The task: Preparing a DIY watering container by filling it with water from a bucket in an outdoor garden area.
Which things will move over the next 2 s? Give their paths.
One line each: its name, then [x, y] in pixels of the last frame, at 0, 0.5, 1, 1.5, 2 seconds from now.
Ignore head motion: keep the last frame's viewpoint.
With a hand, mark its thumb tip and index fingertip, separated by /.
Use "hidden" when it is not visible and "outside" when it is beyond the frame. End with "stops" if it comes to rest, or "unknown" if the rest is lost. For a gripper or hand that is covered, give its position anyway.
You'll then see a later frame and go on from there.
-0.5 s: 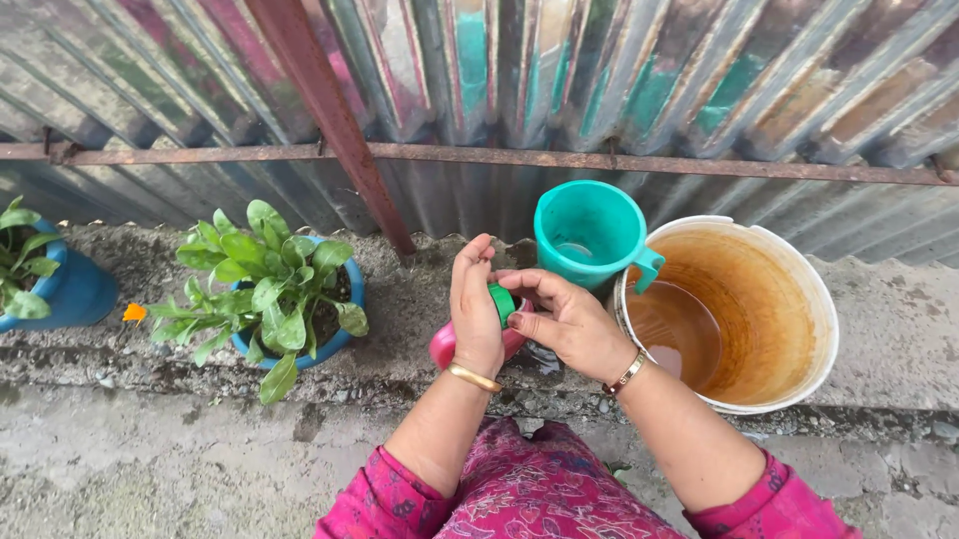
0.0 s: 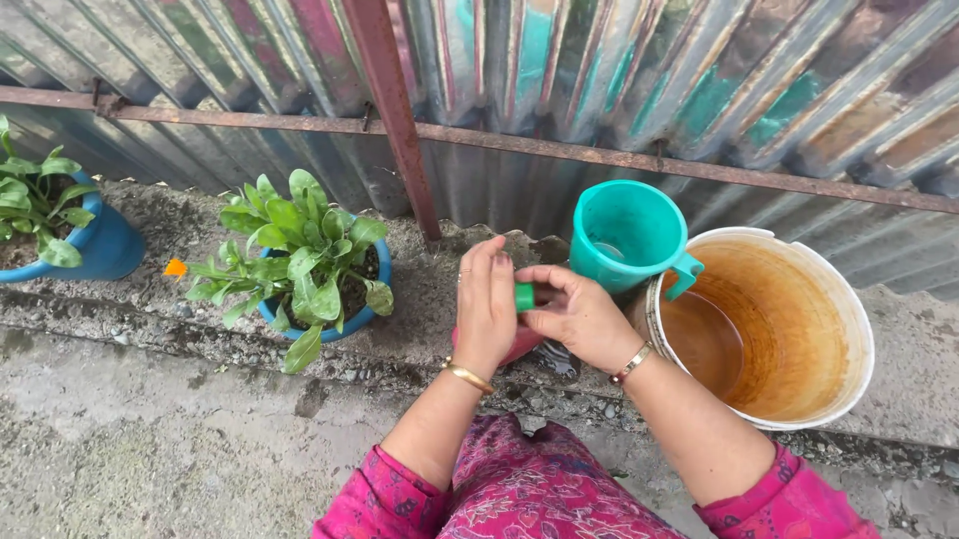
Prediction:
green bottle cap: [523, 296] [522, 288] [522, 276] [514, 282] [515, 280]
left hand: [502, 262]/[501, 243] [506, 311]/[488, 267] [502, 310]/[487, 265] [498, 316]/[483, 274] [498, 316]/[485, 275]
right hand: [526, 318]/[515, 280] [531, 300]/[513, 270] [511, 293]/[535, 265] [511, 302]/[519, 260] [508, 301]/[525, 254]

